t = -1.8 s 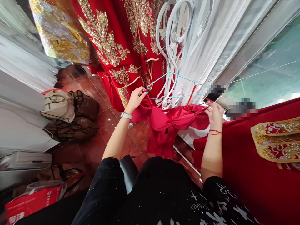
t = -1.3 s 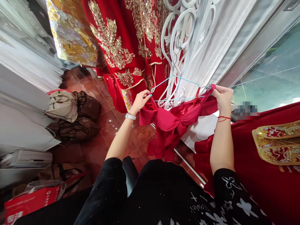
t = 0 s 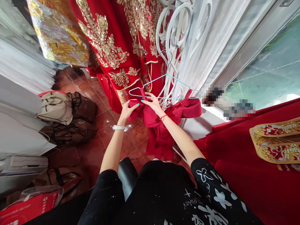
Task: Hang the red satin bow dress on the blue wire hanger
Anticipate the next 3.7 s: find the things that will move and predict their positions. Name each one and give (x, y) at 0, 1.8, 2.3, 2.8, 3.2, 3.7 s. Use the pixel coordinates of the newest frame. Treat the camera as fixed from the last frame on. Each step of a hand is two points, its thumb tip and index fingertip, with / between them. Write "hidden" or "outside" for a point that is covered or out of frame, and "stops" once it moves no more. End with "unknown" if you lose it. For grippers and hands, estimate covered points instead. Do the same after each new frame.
red satin bow dress: (163, 124) (165, 122) (169, 120) stops
left hand: (139, 104)/(137, 102) (147, 93)/(151, 91) (149, 94)/(152, 92) (148, 94)/(152, 92) (146, 94)/(151, 91) (148, 95)/(153, 91)
right hand: (140, 100)/(143, 95) (199, 105)/(200, 102) (212, 87)/(213, 87) (207, 82)/(210, 82) (209, 90)/(210, 88) (200, 81)/(197, 80)

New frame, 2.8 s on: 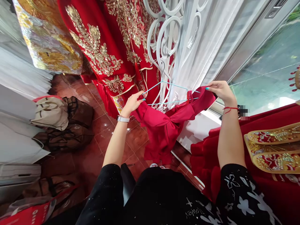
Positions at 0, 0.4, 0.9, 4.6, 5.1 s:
smartphone: (208, 103) (208, 103) (208, 103) (116, 179) (116, 181)
left hand: (143, 101)/(147, 99) (141, 101)/(145, 97) (143, 102)/(148, 98) (122, 182)/(114, 184) (119, 151)/(109, 150)
right hand: (201, 88)/(204, 89) (203, 96)/(204, 94) (194, 88)/(191, 87) unknown

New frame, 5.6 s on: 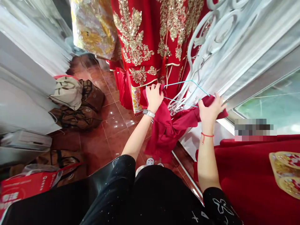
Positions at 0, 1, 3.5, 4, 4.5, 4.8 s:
red satin bow dress: (170, 126) (172, 127) (171, 134) (170, 135) stops
left hand: (165, 91)/(161, 84) (157, 94)/(155, 88) (153, 114)/(152, 108) (153, 113)/(152, 109) (154, 111)/(152, 107) (152, 110)/(148, 104)

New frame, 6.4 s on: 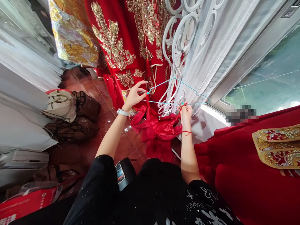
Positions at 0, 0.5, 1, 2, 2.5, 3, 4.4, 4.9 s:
red satin bow dress: (157, 129) (159, 131) (167, 129) (163, 126) (164, 128) (161, 127) (164, 126) (165, 126)
left hand: (149, 93)/(148, 84) (149, 94)/(149, 96) (147, 94)/(147, 96) unknown
right hand: (181, 105)/(183, 105) (186, 104)/(187, 105) (200, 93)/(200, 95) (198, 93)/(195, 92) (197, 100)/(197, 92) (174, 113)/(174, 109) (154, 99)/(153, 103) (158, 103)/(157, 104)

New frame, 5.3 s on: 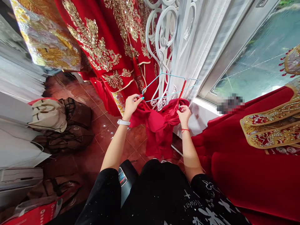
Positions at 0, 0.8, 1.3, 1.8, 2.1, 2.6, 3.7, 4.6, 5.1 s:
red satin bow dress: (161, 124) (160, 124) (162, 122) (164, 120) (164, 121) (162, 121) (159, 121) (155, 121) (155, 122)
left hand: (143, 98)/(139, 101) (143, 99)/(139, 102) (142, 98)/(138, 100) (141, 97)/(137, 100) (143, 97)/(138, 100) (142, 97)/(140, 98) (134, 103)/(133, 102) (129, 99)/(128, 102) (145, 95)/(146, 93)
right hand: (178, 111)/(179, 109) (185, 112)/(186, 111) (199, 95)/(200, 96) (197, 83)/(199, 83) (191, 84)/(192, 84) (187, 89)/(187, 83) (140, 101)/(140, 94) (141, 100)/(141, 100) (144, 101)/(145, 102)

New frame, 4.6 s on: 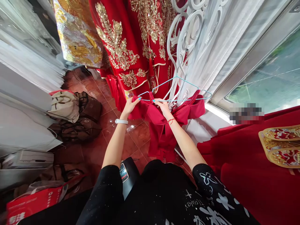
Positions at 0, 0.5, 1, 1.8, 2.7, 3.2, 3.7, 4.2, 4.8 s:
red satin bow dress: (164, 122) (164, 123) (168, 124) (172, 126) (174, 127) (174, 127) (170, 126) (169, 129) (170, 125)
left hand: (142, 98)/(139, 101) (158, 96)/(158, 94) (159, 95)/(157, 86) (202, 88)/(200, 91) (201, 88)/(200, 91) (200, 88)/(199, 91) (163, 83)/(162, 75) (152, 99)/(147, 97) (154, 94)/(149, 93)
right hand: (153, 100)/(152, 100) (155, 101)/(155, 103) (210, 98)/(210, 93) (213, 101)/(212, 101) (206, 89)/(205, 89) (200, 89)/(200, 89) (204, 98)/(205, 92) (195, 105)/(201, 94) (193, 95)/(199, 87)

